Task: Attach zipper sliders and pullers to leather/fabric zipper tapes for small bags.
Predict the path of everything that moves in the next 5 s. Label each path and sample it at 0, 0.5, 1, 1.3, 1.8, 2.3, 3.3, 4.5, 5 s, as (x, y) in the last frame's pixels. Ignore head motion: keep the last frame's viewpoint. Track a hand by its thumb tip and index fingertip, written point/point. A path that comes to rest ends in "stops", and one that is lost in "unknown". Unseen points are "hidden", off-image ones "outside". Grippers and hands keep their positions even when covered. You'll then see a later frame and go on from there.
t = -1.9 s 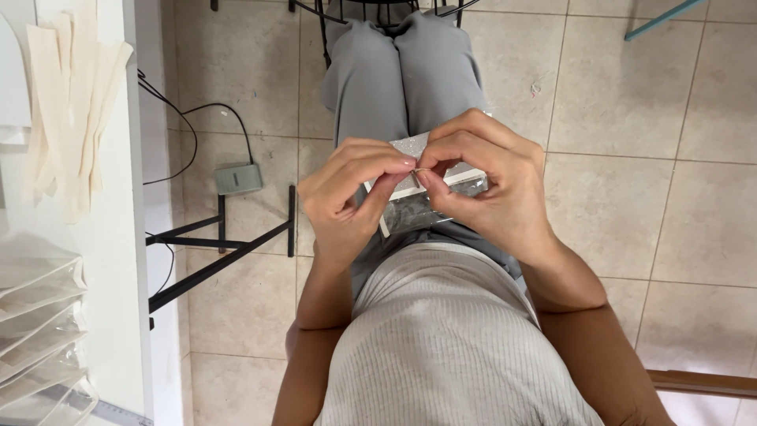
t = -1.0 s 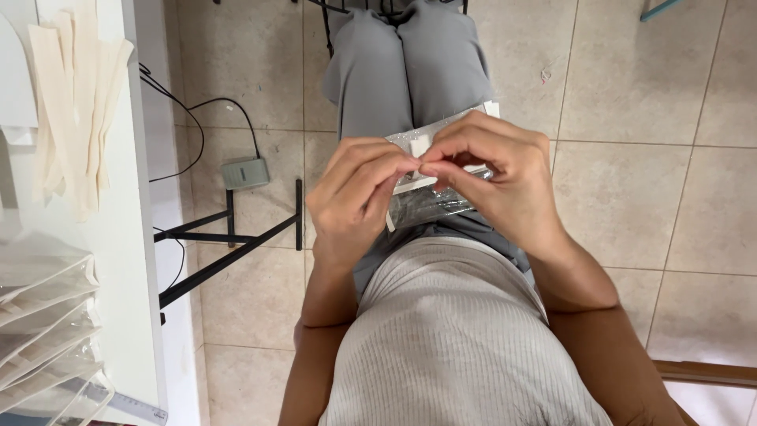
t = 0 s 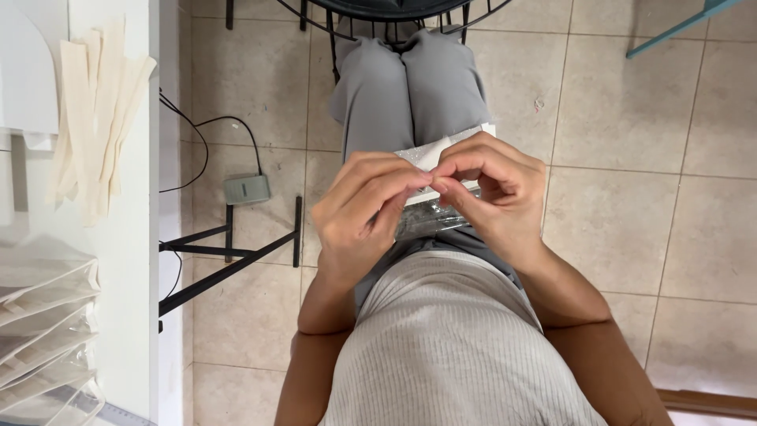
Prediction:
white zipper tape: (434, 157) (418, 199) (456, 308) (456, 301) (518, 319) (436, 269) (401, 159) (420, 193) (407, 161)
left hand: (415, 177)/(420, 172) (423, 223)/(418, 215) unknown
right hand: (435, 180)/(436, 170) (417, 233)/(428, 206) (496, 342)/(485, 343) (479, 388)/(474, 387) (441, 363)/(450, 355) (436, 309)/(453, 283) (415, 195)/(419, 187) (422, 195)/(430, 188) (417, 188)/(421, 178)

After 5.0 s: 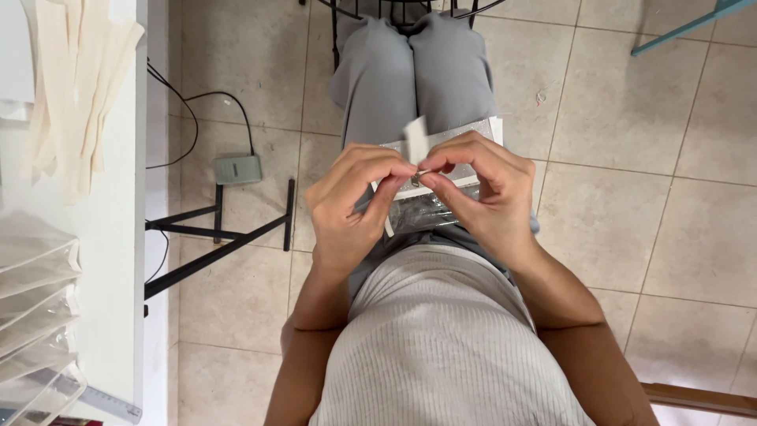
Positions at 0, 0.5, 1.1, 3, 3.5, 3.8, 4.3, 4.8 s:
white zipper tape: (416, 144) (427, 146) (468, 273) (492, 290) (427, 140) (443, 125) (438, 130) (490, 315)
left hand: (408, 167)/(405, 163) (404, 171)/(403, 168) (409, 329)/(410, 321) unknown
right hand: (424, 174)/(430, 164) (424, 195)/(440, 171) (456, 330)/(447, 306) (444, 354)/(468, 351) (411, 188)/(415, 188) (420, 183)/(419, 197) (411, 175)/(415, 186) (423, 323)/(429, 307)

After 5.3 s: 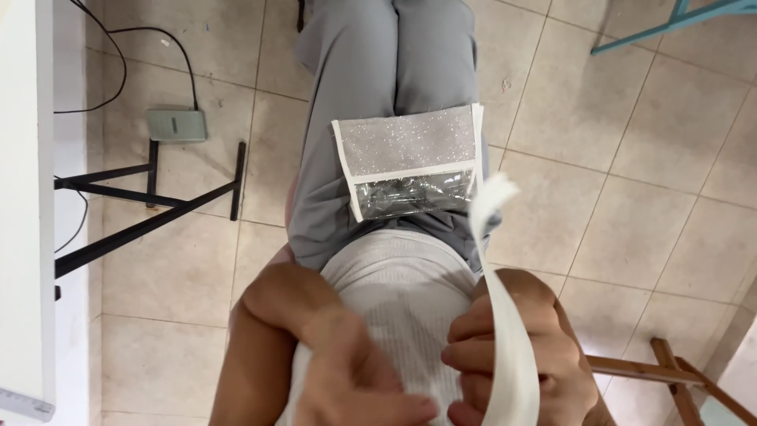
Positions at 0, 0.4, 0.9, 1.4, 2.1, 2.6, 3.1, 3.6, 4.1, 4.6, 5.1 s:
white zipper tape: (511, 331) (508, 331) (458, 216) (426, 161) (432, 154) (430, 159) (445, 146) (452, 117) (449, 103) (432, 104) (444, 152)
small metal zipper slider: hidden hidden hidden (423, 171) (439, 175) (436, 159) (450, 155) (452, 137) (439, 127) (442, 139) (445, 150)
left hand: (440, 356)/(440, 360) (432, 424)/outside (415, 232)/(415, 223) (417, 167)/(417, 151) (431, 168)/(431, 166) (436, 174)/(429, 134) (435, 150)/(440, 139) (454, 144)/(438, 142) (428, 135)/(423, 141) (436, 144)/(432, 148) (445, 162)/(436, 175)
right hand: (439, 403)/(470, 377) (496, 412)/(487, 406) (478, 289)/(487, 264) (433, 171)/(442, 163) (442, 167)/(448, 161) (449, 153)/(454, 146) (458, 144)/(460, 134) (455, 134)/(466, 133) (451, 119)/(458, 117) (443, 144)/(455, 124) (454, 149)/(463, 147)

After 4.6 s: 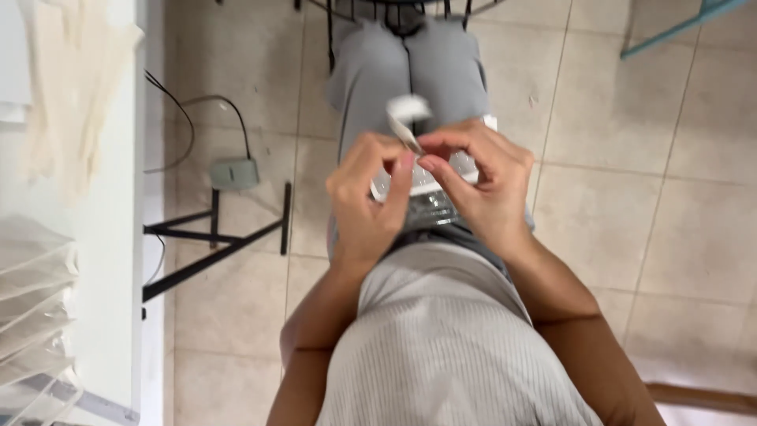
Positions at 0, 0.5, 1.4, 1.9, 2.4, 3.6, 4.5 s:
white zipper tape: (402, 124) (421, 163) (426, 150) (431, 143) (426, 152) (407, 128) (444, 58)
left hand: (407, 155)/(404, 159) (422, 170)/(416, 183) (418, 160)/(415, 184) (428, 160)/(426, 140) (420, 172)/(406, 152) (422, 165)/(401, 167) (423, 87)/(430, 81)
right hand: (420, 157)/(426, 139) (432, 160)/(438, 158) (436, 148)/(438, 150) (439, 147)/(442, 142) (434, 161)/(441, 154) (432, 165)/(442, 157) (434, 89)/(439, 89)

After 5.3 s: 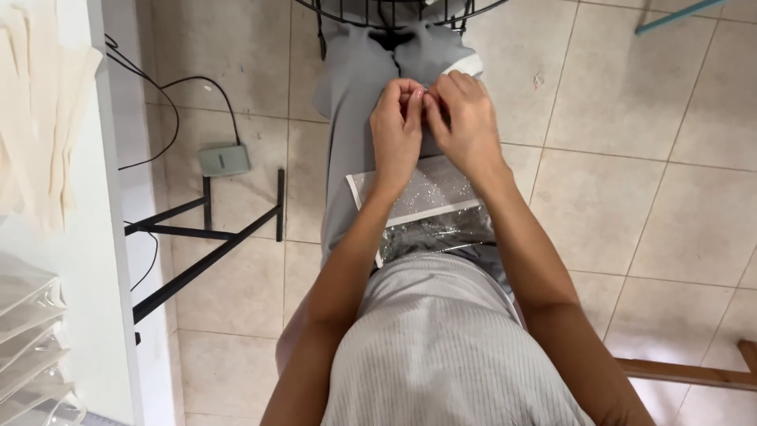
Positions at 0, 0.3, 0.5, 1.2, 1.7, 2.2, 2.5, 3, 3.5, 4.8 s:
white zipper tape: (462, 66) (434, 79) (424, 84) (450, 70) (424, 90) (423, 89) (424, 88) (428, 78) (423, 78) (423, 85)

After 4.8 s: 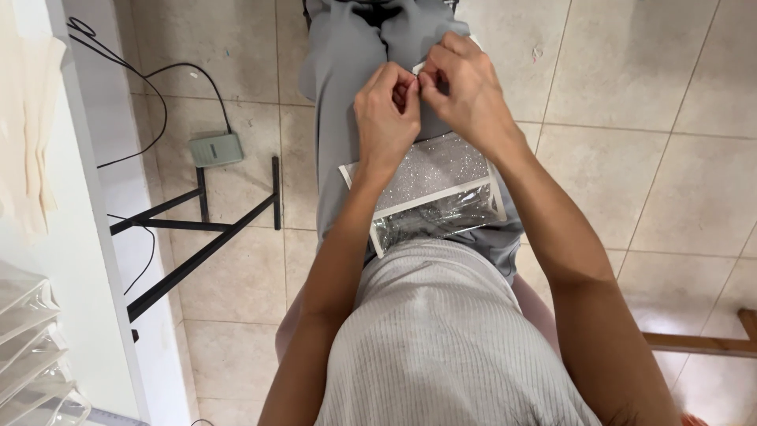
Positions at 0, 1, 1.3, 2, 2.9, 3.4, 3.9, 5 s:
white zipper tape: (420, 67) (444, 148) (443, 169) (440, 183) (437, 189) (439, 191) (445, 196) (386, 190)
small metal zipper slider: hidden (462, 135) (458, 169) (512, 123) (459, 161) (454, 166) (464, 151) (460, 146)
left hand: (417, 80)/(412, 83) (440, 149)/(449, 136) (442, 176)/(440, 165) (435, 188)/(433, 185) (439, 203)/(440, 197) (439, 203)/(441, 198) (441, 204)/(440, 200) (399, 199)/(372, 168)
right hand: (423, 79)/(433, 75) (481, 137)/(486, 128) (447, 180)/(479, 163) (530, 128)/(523, 130) (459, 191)/(463, 181) (487, 168)/(462, 184) (479, 163)/(474, 167) (452, 180)/(454, 156)

